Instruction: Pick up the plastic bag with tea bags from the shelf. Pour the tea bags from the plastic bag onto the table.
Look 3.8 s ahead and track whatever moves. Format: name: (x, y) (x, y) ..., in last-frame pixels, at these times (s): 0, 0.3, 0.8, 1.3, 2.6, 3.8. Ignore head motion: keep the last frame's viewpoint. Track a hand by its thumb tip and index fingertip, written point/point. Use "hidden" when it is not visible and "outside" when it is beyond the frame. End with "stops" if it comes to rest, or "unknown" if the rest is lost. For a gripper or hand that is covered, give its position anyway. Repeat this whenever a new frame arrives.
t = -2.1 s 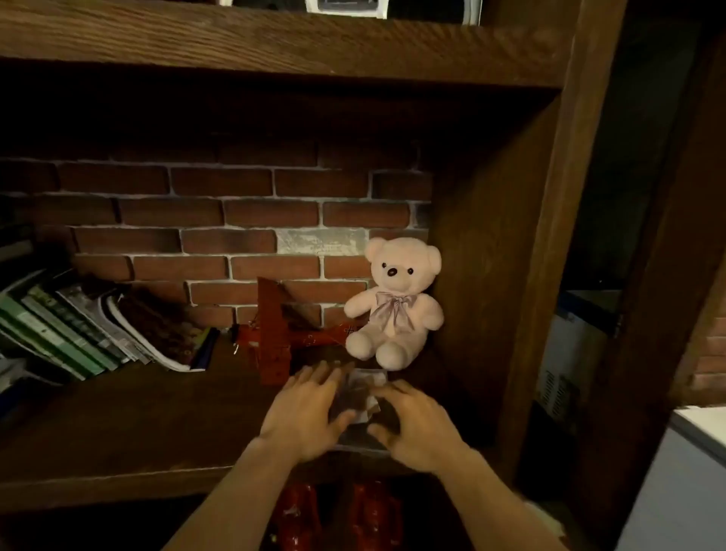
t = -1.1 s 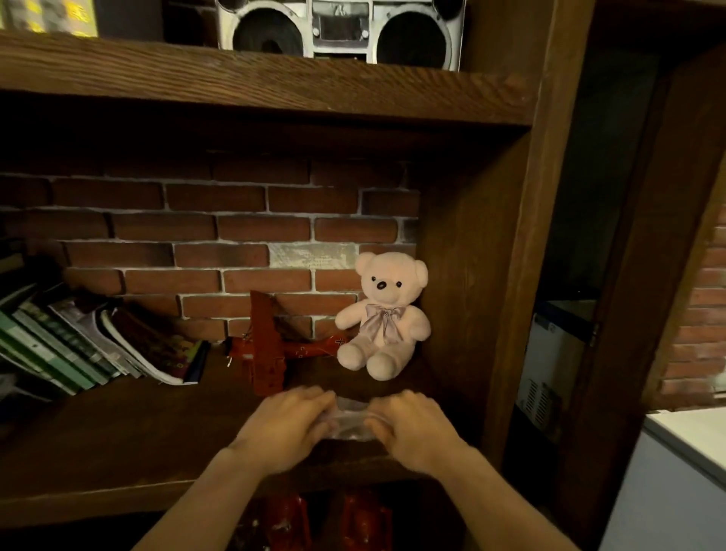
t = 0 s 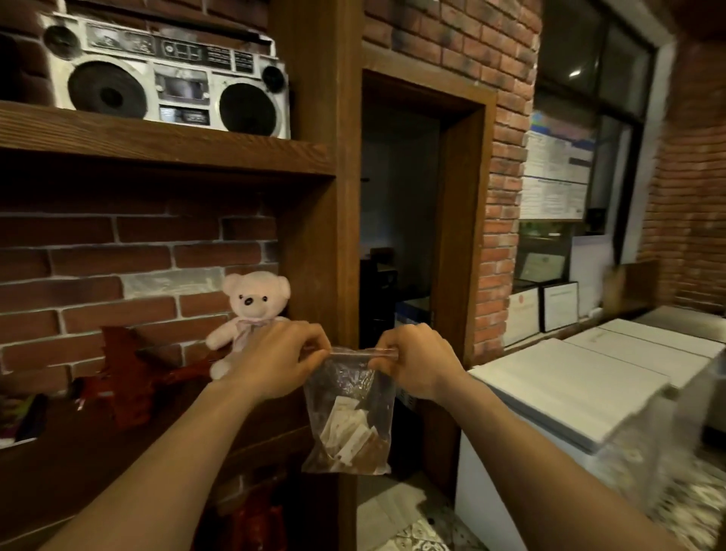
clear plastic zip bag: (351, 412) (496, 418) outside outside outside outside
left hand: (328, 350)/(327, 354) (470, 365)/(472, 367) outside outside outside outside
right hand: (369, 361)/(377, 365) (519, 382)/(529, 386) outside unknown

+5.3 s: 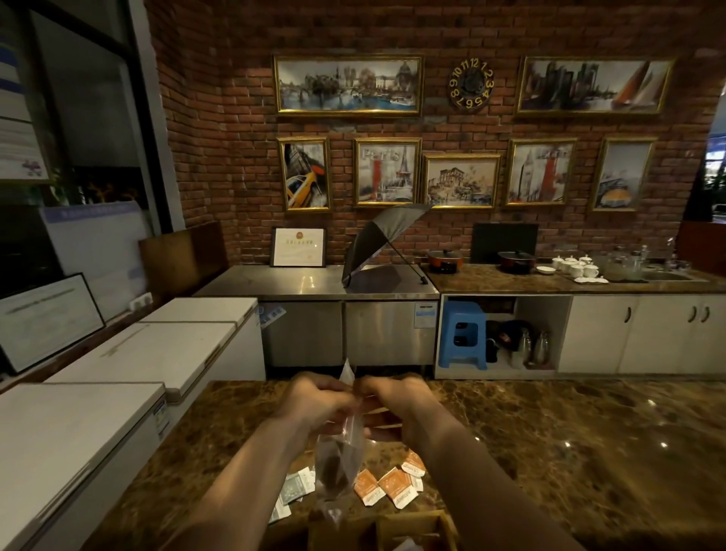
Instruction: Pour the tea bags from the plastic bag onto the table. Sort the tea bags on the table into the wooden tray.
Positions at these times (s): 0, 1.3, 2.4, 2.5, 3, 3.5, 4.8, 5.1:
clear plastic zip bag: (340, 449) (342, 444) (357, 412) (366, 398) (356, 385) (356, 426) (345, 532) (347, 517)
left hand: (359, 403)/(355, 391) (310, 377)/(311, 386) (333, 350)/(333, 353) (333, 337)/(337, 341) (319, 341)/(322, 343) (312, 398)/(309, 406) (350, 480)/(352, 456) (345, 468)/(344, 451)
right hand: (357, 390)/(356, 399) (371, 382)/(372, 397) (386, 455)/(388, 436) (387, 438)/(388, 423) (389, 425)/(378, 413) (402, 444)/(394, 435) (359, 503)/(364, 457) (367, 476)/(365, 455)

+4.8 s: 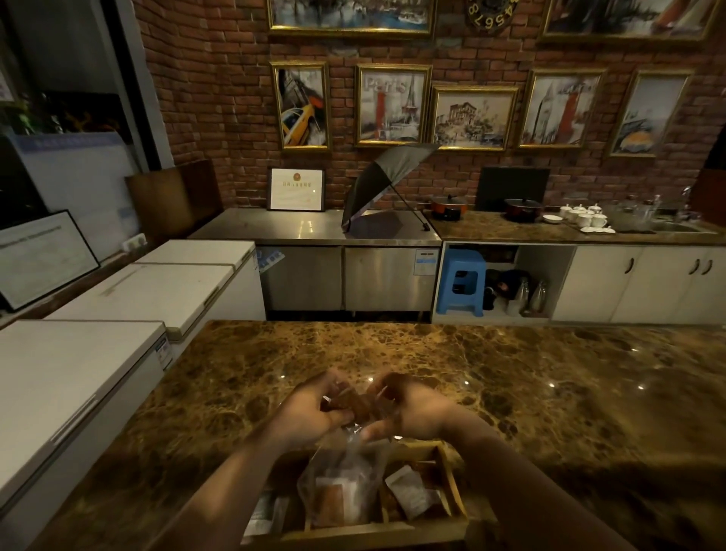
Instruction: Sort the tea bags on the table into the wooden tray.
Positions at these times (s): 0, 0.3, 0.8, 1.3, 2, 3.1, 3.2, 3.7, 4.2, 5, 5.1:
clear plastic zip bag: (346, 460) (347, 447) (355, 416) (414, 421) (417, 428) (491, 409) (509, 422) (562, 494) (580, 492) stops
left hand: (351, 413)/(354, 391) (346, 402)/(345, 386) (351, 372)/(346, 357) (404, 370)/(393, 357) (409, 380)/(401, 363) (470, 394)/(465, 364) (488, 398)/(486, 374) (480, 405)/(482, 380) (352, 413)/(351, 391) (349, 456)/(344, 429) (354, 456)/(347, 434)
right hand: (360, 434)/(365, 392) (369, 410)/(366, 390) (369, 372)/(368, 358) (413, 367)/(414, 354) (422, 378)/(425, 362) (570, 380)/(563, 376) (586, 398)/(582, 395) (644, 469)/(648, 474) (495, 432)/(503, 426) (364, 444)/(354, 431) (366, 442)/(358, 433)

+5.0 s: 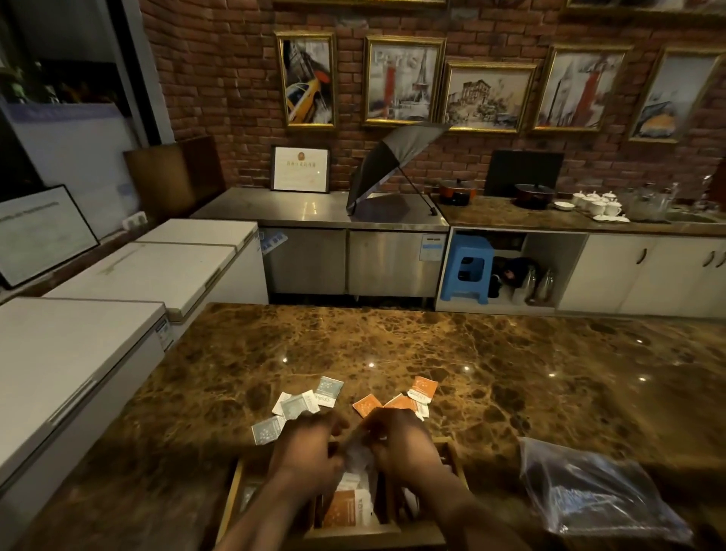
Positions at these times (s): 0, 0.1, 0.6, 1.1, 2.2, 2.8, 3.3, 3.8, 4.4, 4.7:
orange tea bag: (366, 406) (366, 406) (366, 406) (366, 406) (377, 410) (366, 407) (360, 413) (366, 480) hidden hidden
orange tea bag: (400, 403) (400, 403) (400, 403) (400, 403) (401, 410) (398, 405) (414, 416) (411, 448) (406, 491) (406, 491)
pale tea bag packet: (355, 454) (357, 453) (365, 434) (352, 487) hidden hidden hidden hidden hidden hidden
left hand: (355, 451)/(350, 422) (360, 451)/(353, 427) (348, 435)/(351, 426) (333, 495)/(340, 487) (389, 409)/(381, 385) (369, 411)/(364, 392) (366, 425)/(359, 400) (369, 489)/(368, 447) (379, 428)/(376, 400) (406, 409)/(401, 382)
right hand: (370, 439)/(360, 425) (373, 437)/(364, 427) (383, 418)/(384, 415) (366, 490)/(361, 483) (410, 413)/(403, 391) (397, 392)/(395, 391) (422, 391)/(410, 389) (409, 491)/(401, 475) (453, 416)/(438, 404) (439, 397)/(433, 385)

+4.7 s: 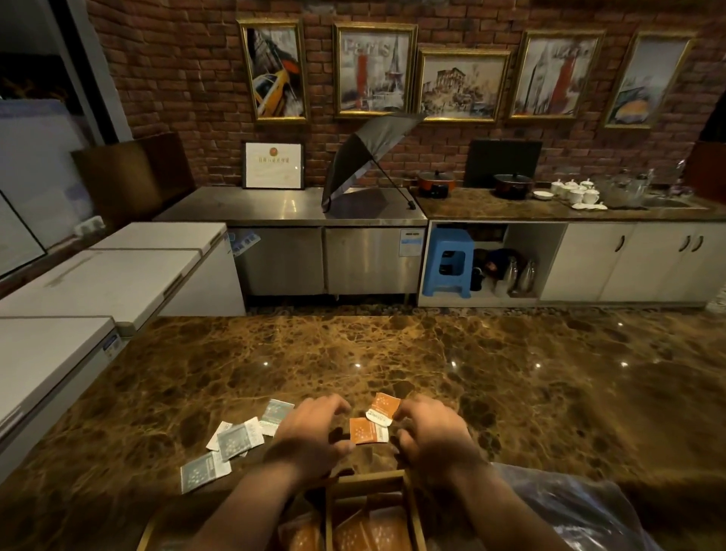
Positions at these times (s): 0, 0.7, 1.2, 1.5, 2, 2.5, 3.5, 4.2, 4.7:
orange tea bag: (368, 431) (373, 431) (348, 431) (328, 429) (306, 498) (301, 550) hidden hidden hidden
orange tea bag: (383, 409) (393, 430) (394, 437) (399, 430) (349, 519) outside hidden hidden hidden
green tea bag: (204, 470) (204, 470) (204, 470) (204, 470) (204, 470) (204, 470) (204, 470) (187, 462) (187, 486)
green tea bag: (276, 416) (276, 416) (276, 416) (276, 416) (276, 416) (276, 416) (276, 416) (273, 434) (252, 458)
left hand: (355, 440)/(352, 407) (369, 440)/(363, 418) (350, 442)/(342, 415) (328, 443)/(320, 417) (308, 529)/(298, 479) outside (184, 461)/(183, 439) (166, 469)/(177, 440) (169, 489)/(171, 456)
right hand: (395, 423)/(389, 408) (398, 419)/(388, 412) (397, 430)/(395, 414) (406, 427)/(403, 419) (357, 494)/(355, 477) (367, 493)/(367, 469) (269, 421)/(272, 405) (273, 418)/(259, 407) (254, 439)/(239, 426)

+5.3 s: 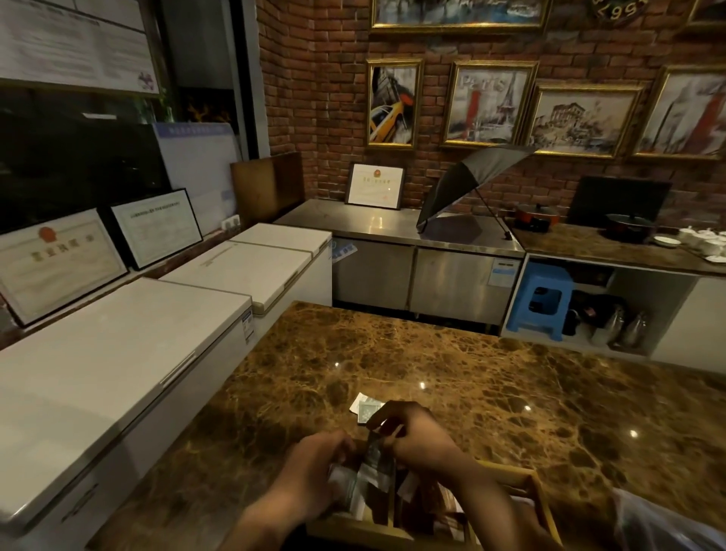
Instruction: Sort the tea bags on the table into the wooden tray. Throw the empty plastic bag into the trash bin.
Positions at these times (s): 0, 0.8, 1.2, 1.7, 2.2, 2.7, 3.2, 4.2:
green tea bag: (378, 460) (370, 495) (370, 495) (370, 495) hidden hidden hidden hidden
green tea bag: (371, 411) (371, 411) (374, 409) (387, 400) (387, 429) (372, 485) hidden hidden
green tea bag: (358, 403) (358, 403) (360, 403) (346, 391) (347, 436) (347, 491) hidden hidden
left hand: (344, 476)/(357, 448) (355, 400)/(361, 377) (363, 406)/(374, 384) (344, 400)/(340, 379) (349, 452)/(343, 411) (332, 471)/(330, 441) (391, 441)/(393, 408) (461, 455)/(468, 436)
right hand: (380, 438)/(367, 428) (387, 407)/(387, 397) (379, 414)/(377, 398) (403, 395)/(394, 389) (404, 419)/(388, 416) (384, 451)/(379, 435) (520, 443)/(514, 429) (588, 490)/(575, 475)

